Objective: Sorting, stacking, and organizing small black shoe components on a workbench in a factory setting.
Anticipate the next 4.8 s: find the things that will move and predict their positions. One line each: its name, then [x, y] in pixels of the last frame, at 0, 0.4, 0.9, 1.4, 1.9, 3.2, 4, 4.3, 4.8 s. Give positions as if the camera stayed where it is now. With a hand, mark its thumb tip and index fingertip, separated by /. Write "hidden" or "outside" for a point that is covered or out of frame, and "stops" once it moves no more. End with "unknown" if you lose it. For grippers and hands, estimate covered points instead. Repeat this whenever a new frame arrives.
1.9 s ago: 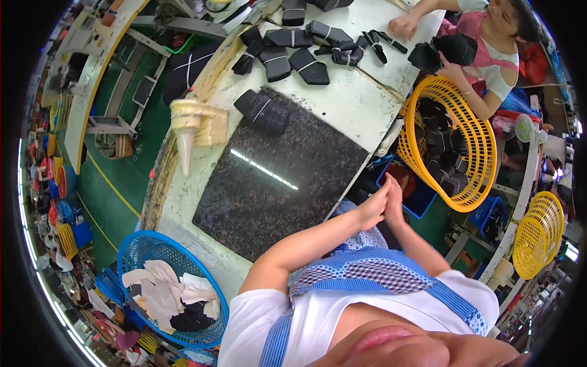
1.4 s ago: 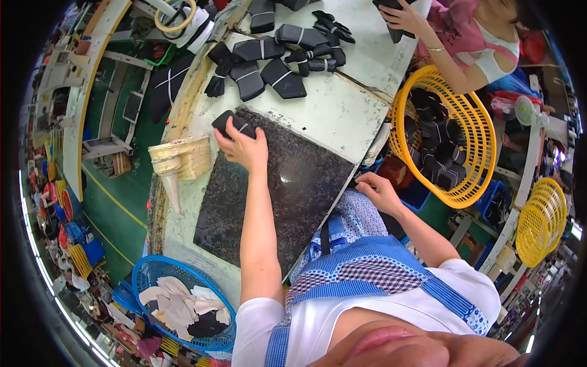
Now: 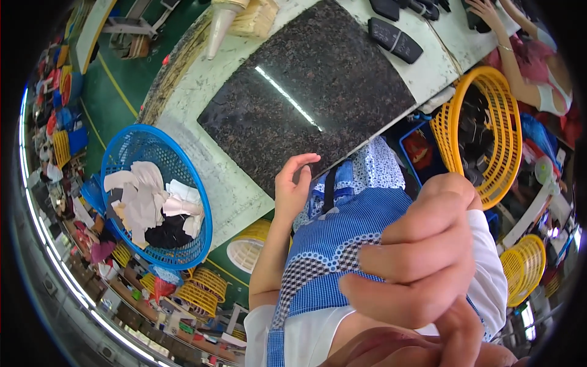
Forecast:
angular tied black bundle: hidden hidden hidden hidden hidden hidden [226, 139] [223, 124] [217, 131]
thin stack of black fabric pieces: hidden hidden hidden hidden hidden hidden [233, 159] [237, 130] [242, 95]
thick rounded black bundle: hidden hidden hidden hidden [172, 219] [169, 204] [244, 156] [286, 105] [294, 80]
left hand: [307, 166]/[313, 156] [257, 185]/[283, 181] [224, 243]/[235, 216] [267, 251]/[271, 238] [241, 276]/[239, 259] [189, 233]/[176, 235] [224, 141]/[232, 133] [231, 132]/[208, 127] [255, 119]/[238, 109]
right hand: [356, 278]/[358, 291] [251, 223]/[262, 229] [242, 212]/[247, 203] [258, 256]/[268, 265] [275, 286]/[247, 277] [183, 195]/[169, 187] [259, 151]/[246, 129] [292, 90]/[299, 81] [312, 74]/[298, 56]

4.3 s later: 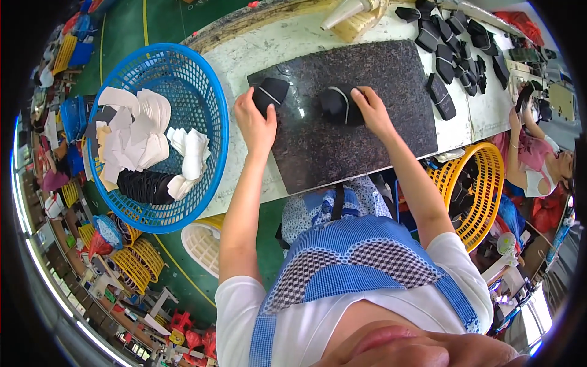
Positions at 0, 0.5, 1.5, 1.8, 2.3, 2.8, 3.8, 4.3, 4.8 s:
thin stack of black fabric pieces: [303, 104] [313, 78] stops
thick rounded black bundle: [339, 106] [362, 89] [364, 93] stops
red plastic bag: hidden hidden [227, 51] [232, 49] [215, 5] outside outside outside [124, 136]
left hand: [274, 106]/[256, 89] [304, 105]/[294, 88] unknown
right hand: [350, 96]/[354, 93] [374, 92]/[371, 72] [241, 37]/[227, 39] [244, 57]/[235, 64] outside outside [214, 5]/[217, 2] outside unknown

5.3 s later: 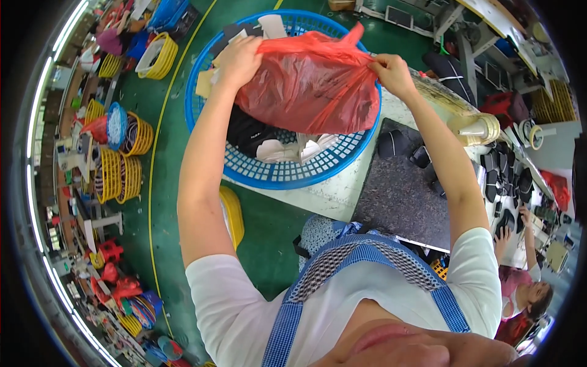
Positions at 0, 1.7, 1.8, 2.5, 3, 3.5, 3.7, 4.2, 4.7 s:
red plastic bag: [310, 84] [316, 79] [313, 75] [320, 75] [323, 75] [325, 76] [329, 74] [335, 74] [328, 76]
pile of loose gray pieces: hidden hidden hidden [317, 53] [324, 65] [327, 72] [328, 67] [343, 46] [345, 37]
left hand: [260, 54]/[265, 41] [259, 143]/[261, 134] [249, 136]/[239, 131] [319, 91]/[309, 62] [309, 99]/[305, 66] [321, 97]/[307, 71] [314, 93]/[295, 69] [325, 91]/[305, 57] [319, 66]/[305, 52]
right hand: [370, 66]/[372, 67] [353, 52]/[342, 36] [372, 53]/[366, 38] [343, 89]/[336, 77] [345, 71]/[335, 49] [352, 77]/[347, 61] [354, 67]/[347, 49] [376, 29]/[376, 23] [379, 13]/[376, 15]

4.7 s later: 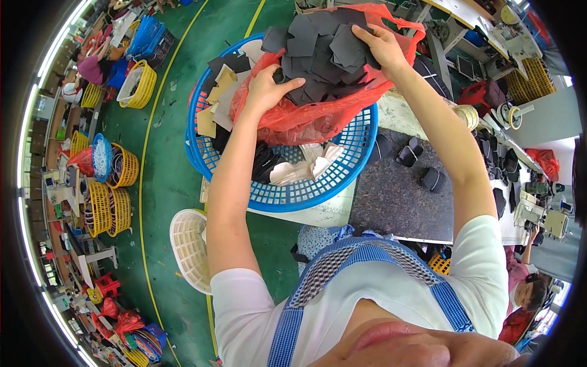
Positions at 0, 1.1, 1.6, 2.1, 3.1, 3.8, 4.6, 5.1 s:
thin stack of black fabric pieces: [409, 152] [409, 152] [409, 152] [409, 152] [409, 152] [409, 152] [403, 156] [393, 156]
thick rounded black bundle: [433, 180] [433, 180] [433, 180] [433, 180] [433, 180] [440, 153] [442, 158] [442, 158]
pile of loose gray pieces: [323, 53] [465, 190] [461, 179] stops
left hand: [302, 84]/[286, 71] [261, 131]/[257, 125] [314, 263]/[312, 259] [328, 262]/[325, 261] [317, 237]/[313, 229] [338, 241]/[341, 239] [395, 174]/[405, 168] [387, 163]/[388, 149]
right hand: [354, 27]/[350, 29] [476, 206]/[470, 204] [449, 213]/[451, 211] [432, 221]/[432, 218] [433, 222]/[435, 219] [437, 163]/[444, 147] [410, 160]/[407, 165] [426, 150]/[427, 146]

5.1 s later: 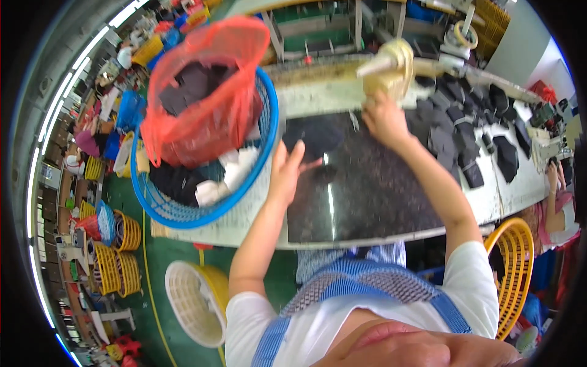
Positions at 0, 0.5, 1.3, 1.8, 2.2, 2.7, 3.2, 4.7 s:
thin stack of black fabric pieces: [316, 138] [352, 179] [349, 166] stops
notched gray piece: hidden hidden hidden hidden hidden [432, 171] [411, 174] [382, 244]
left hand: [301, 143]/[302, 130] [339, 179]/[347, 166] [393, 164]/[390, 143] [420, 149]/[421, 135] [419, 153]/[421, 139] [429, 173]/[422, 144] [401, 174]/[403, 163] [367, 253]/[367, 248]
right hand: [364, 117]/[366, 113] [374, 169]/[369, 177] [430, 147]/[441, 134] [435, 150]/[436, 136] [458, 146]/[461, 141] [449, 153]/[448, 146] [444, 164]/[443, 162] [427, 212]/[430, 213]

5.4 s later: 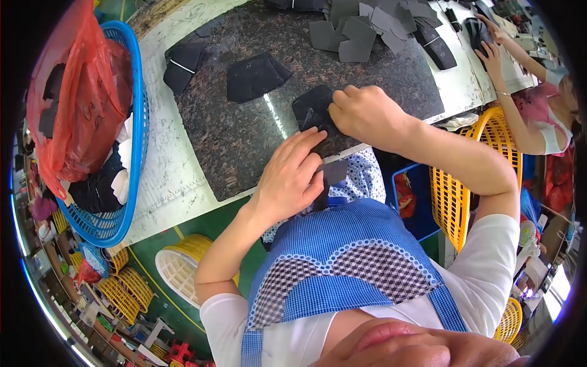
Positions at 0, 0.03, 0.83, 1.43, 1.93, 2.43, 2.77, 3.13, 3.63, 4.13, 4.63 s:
notched gray piece: [334, 172] [333, 172] [327, 113] [314, 116] [304, 119] [304, 119] hidden hidden hidden hidden hidden
black fabric piece: hidden hidden hidden hidden [261, 70] [297, 61] [306, 120] stops
notched gray piece: hidden hidden hidden hidden hidden hidden hidden [366, 38] [324, 48] [348, 63] [337, 172]
left hand: [318, 175]/[315, 169] [318, 175]/[315, 168] [313, 120]/[305, 132] [342, 157]/[338, 113] [336, 167]/[324, 129] [281, 106]/[265, 83] [317, 46]/[314, 26] [347, 44]/[337, 18] [342, 46]/[335, 30] [348, 65]/[338, 41] [325, 178]/[326, 176]
right hand: [353, 120]/[356, 116] [354, 117]/[356, 112] [345, 111]/[354, 117] [344, 108]/[355, 103] [278, 86]/[274, 79] [334, 78]/[335, 65] [373, 42]/[384, 33] [382, 28]/[380, 30] [397, 60]/[397, 77] [419, 50]/[418, 46] [354, 174]/[355, 165]

